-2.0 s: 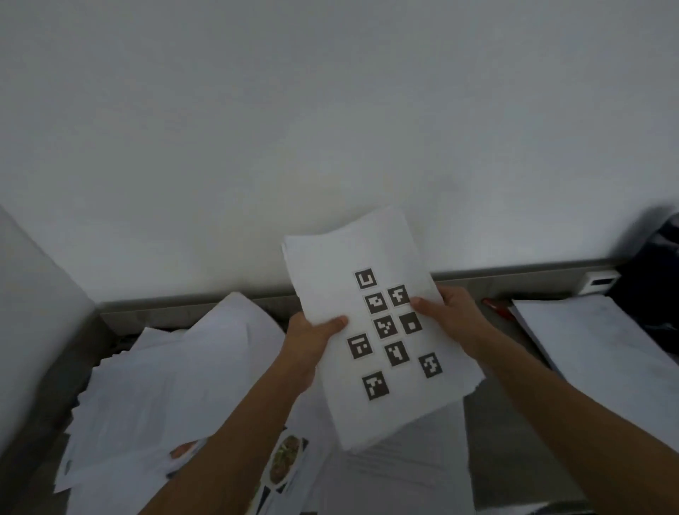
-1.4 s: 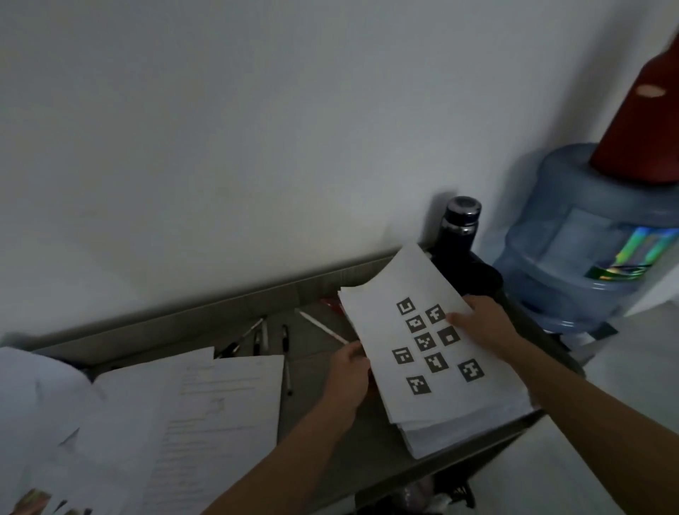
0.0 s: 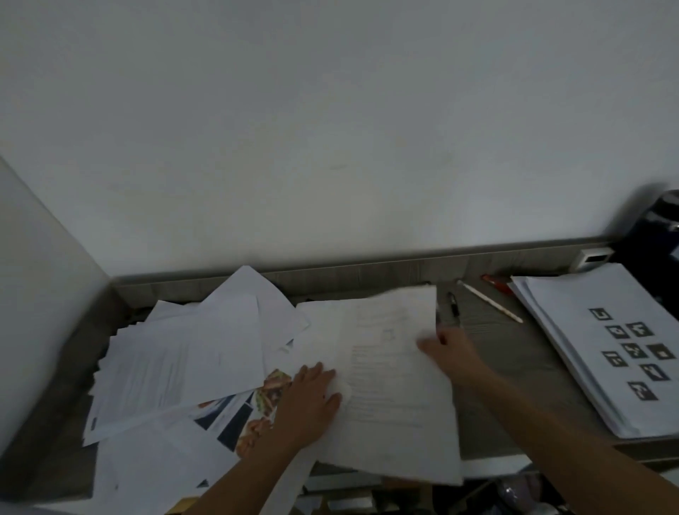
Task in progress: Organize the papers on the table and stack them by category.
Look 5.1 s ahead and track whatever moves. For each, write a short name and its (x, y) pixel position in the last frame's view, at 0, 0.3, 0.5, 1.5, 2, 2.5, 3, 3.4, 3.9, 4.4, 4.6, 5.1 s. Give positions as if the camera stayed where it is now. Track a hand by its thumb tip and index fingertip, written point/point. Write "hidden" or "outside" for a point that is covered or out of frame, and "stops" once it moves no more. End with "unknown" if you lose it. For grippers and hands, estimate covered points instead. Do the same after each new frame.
sheet with printed text and a diagram: (387, 382) (351, 304) (315, 291) (221, 365) (215, 390) (215, 398) (229, 415) (285, 421) hidden hidden hidden hidden
loose bundle of white papers: (178, 361) (178, 361) (185, 360) (210, 432) (188, 425) (192, 423) (216, 431) (230, 402) (253, 424) (233, 447) (241, 428) (236, 425)
curled white sheet: (265, 303) (265, 303) (265, 303) (265, 303) (244, 310) (207, 239) (221, 333) (220, 379) (252, 401) (214, 454) hidden hidden
blank white sheet: (316, 324) (316, 324) (316, 324) (316, 324) (316, 324) (316, 324) (316, 324) (316, 324) (357, 359) (269, 298) (243, 397) (222, 420)
sheet with food photos: (255, 419) (255, 419) (255, 419) (255, 419) (255, 419) (255, 419) (255, 419) (294, 430) (309, 459) (302, 414) (309, 403) (305, 427)
left hand: (336, 389)/(329, 362) (233, 365)/(227, 356) (169, 404)/(157, 404) (124, 404)/(156, 393) (166, 417)/(163, 408) (168, 416)/(161, 410) (113, 407)/(150, 387) (192, 396)/(192, 390) (208, 413)/(203, 399) (156, 434)/(158, 425) (113, 420)/(156, 412) (156, 426)/(151, 421)
right hand: (420, 342)/(417, 345) (372, 268)/(370, 276) (329, 250)/(323, 255) (205, 321)/(199, 313) (268, 305)/(279, 295) (236, 213)/(240, 197) (276, 326)/(278, 322) (319, 347)/(325, 341) (364, 333)/(364, 329) (274, 254)/(274, 254) (232, 346)/(232, 340) (266, 353)/(282, 351)

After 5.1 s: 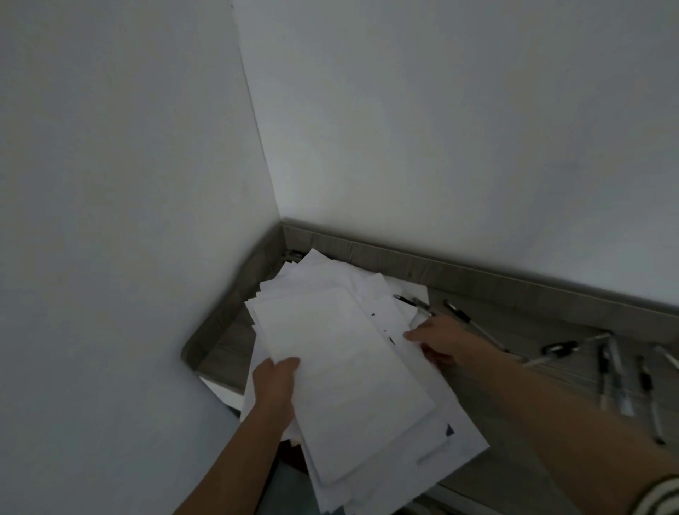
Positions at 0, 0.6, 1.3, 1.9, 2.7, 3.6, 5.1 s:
loose bundle of white papers: (350, 388) (388, 341) (329, 386) (328, 377) (326, 379) (375, 285) (604, 390)
blank white sheet: (339, 377) (389, 330) (313, 380) (317, 367) (317, 375) (376, 285) (605, 390)
sheet with food photos: (446, 433) (517, 417) hidden hidden hidden hidden hidden
left hand: (299, 360)/(294, 354) (344, 332)/(320, 311) (276, 381)/(270, 369) (284, 372)/(273, 366) (282, 369)/(274, 368) (346, 261)/(330, 238) (524, 316)/(524, 301)
right hand: (403, 336)/(419, 341) (414, 310)/(409, 306) (413, 317)/(422, 308) (365, 324)/(374, 318) (357, 351)/(361, 341) (415, 266)/(412, 241) (645, 374)/(631, 369)

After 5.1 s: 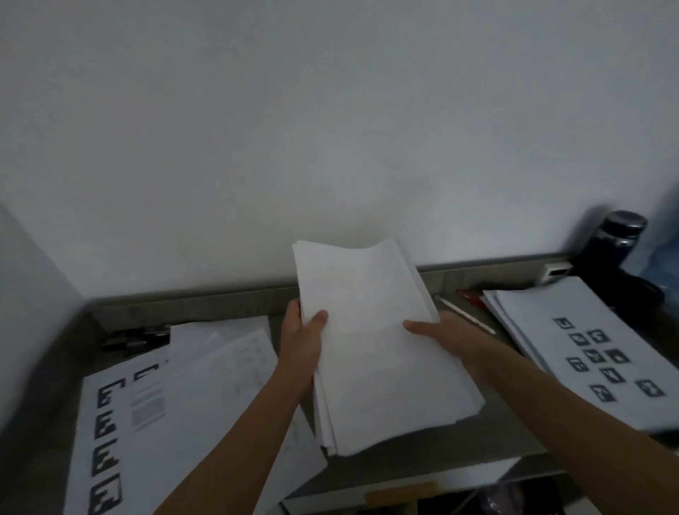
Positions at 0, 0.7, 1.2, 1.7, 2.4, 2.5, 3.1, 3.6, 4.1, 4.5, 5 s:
loose bundle of white papers: (382, 345) (591, 359) (531, 324) stops
blank white sheet: (382, 345) (599, 357) (546, 332) stops
papers printed with tables: (228, 409) (228, 409) (228, 409) (228, 409) (183, 434) (185, 416) (157, 417) (149, 420) (156, 420) (174, 427) (135, 405)
sheet with large black markers: (117, 435) (117, 435) (117, 435) (117, 435) (115, 422) (110, 432) hidden hidden hidden hidden hidden
left hand: (323, 311)/(319, 300) (559, 359)/(541, 325) (508, 347)/(502, 341) (267, 412)/(262, 403) (131, 447)/(123, 446) (118, 454)/(111, 455) (156, 430)/(151, 428) (128, 443)/(139, 443) (129, 433)/(127, 425) (140, 450)/(143, 446) (139, 432)/(144, 398)
right hand: (403, 322)/(402, 322) (632, 337)/(632, 320) (581, 325)/(573, 302) (366, 365)/(360, 353) (243, 393)/(247, 391) (241, 375)/(241, 374) (226, 392)/(227, 386) (226, 385)/(222, 376) (255, 354)/(263, 344) (226, 376)/(240, 375) (220, 366)/(228, 362)

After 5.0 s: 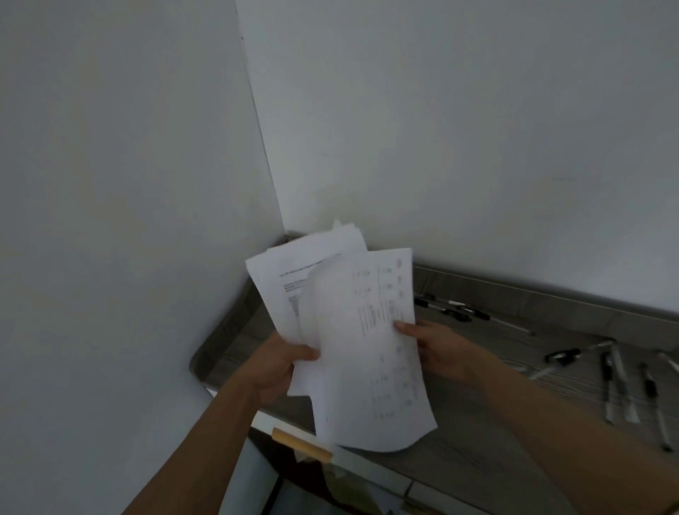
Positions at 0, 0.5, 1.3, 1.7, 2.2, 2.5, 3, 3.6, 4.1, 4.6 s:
papers printed with tables: (361, 345) (380, 273) (406, 317) (400, 302) (413, 314) (489, 310) outside outside outside outside
left hand: (325, 360)/(329, 332) (342, 306)/(345, 271) (372, 298)/(366, 274) (369, 309)/(362, 285) (383, 318)/(379, 301) (464, 304)/(461, 296) outside outside outside outside
right hand: (392, 330)/(389, 326) (425, 284)/(421, 261) (440, 293)/(440, 284) (434, 297)/(431, 281) (445, 329)/(442, 316) (537, 336)/(534, 326) outside outside outside outside

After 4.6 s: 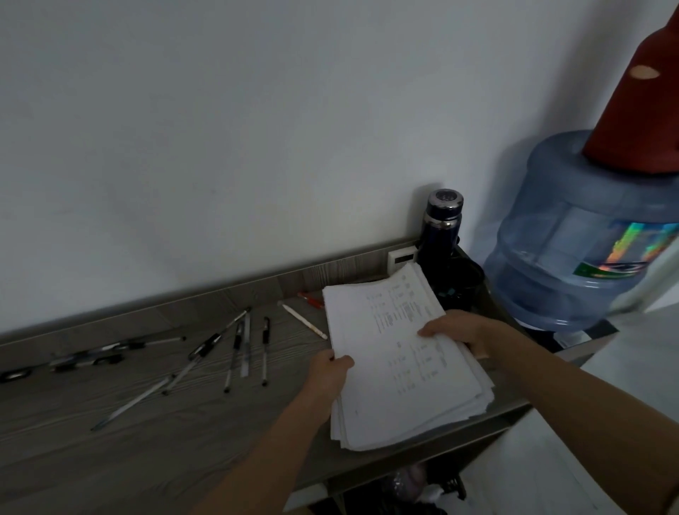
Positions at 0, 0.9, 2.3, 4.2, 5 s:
papers printed with tables: (401, 356) (374, 304) (328, 404) hidden hidden
thick stack of white paper: (401, 363) (369, 305) (328, 410) (363, 503) outside
plain white sheet: hidden (423, 399) (382, 311) (372, 496) outside
left hand: (351, 363)/(358, 356) (341, 313)/(331, 290) (289, 391)/(278, 389) (332, 435)/(343, 410) outside
right hand: (418, 335)/(419, 331) (406, 302)/(404, 279) (397, 295)/(403, 304) (505, 438)/(430, 442) outside

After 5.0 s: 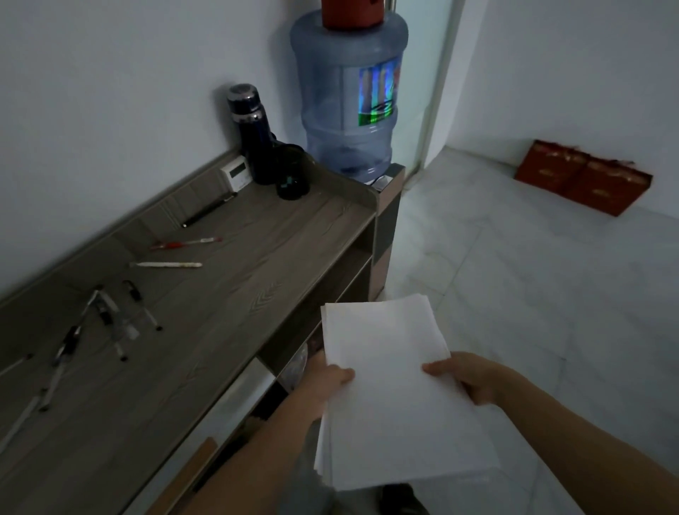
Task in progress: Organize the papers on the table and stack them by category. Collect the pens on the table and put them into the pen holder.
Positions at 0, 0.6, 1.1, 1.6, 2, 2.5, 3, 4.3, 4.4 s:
thick stack of white paper: (398, 395) (388, 326) (350, 297) (319, 304) (322, 298) (322, 298) hidden hidden hidden
plain white sheet: (401, 391) (390, 322) (350, 295) (319, 304) (322, 298) (322, 298) hidden hidden hidden
left hand: (355, 372)/(345, 355) (343, 319)/(337, 317) (310, 333)/(311, 338) (241, 325)/(234, 335) (232, 323)/(229, 333) (104, 384)/(99, 390) outside outside outside
right hand: (423, 376)/(421, 372) (410, 307)/(409, 309) (346, 295)/(349, 302) (310, 288)/(308, 289) (321, 296)/(327, 305) (248, 294)/(261, 307) outside/(2, 382) outside outside

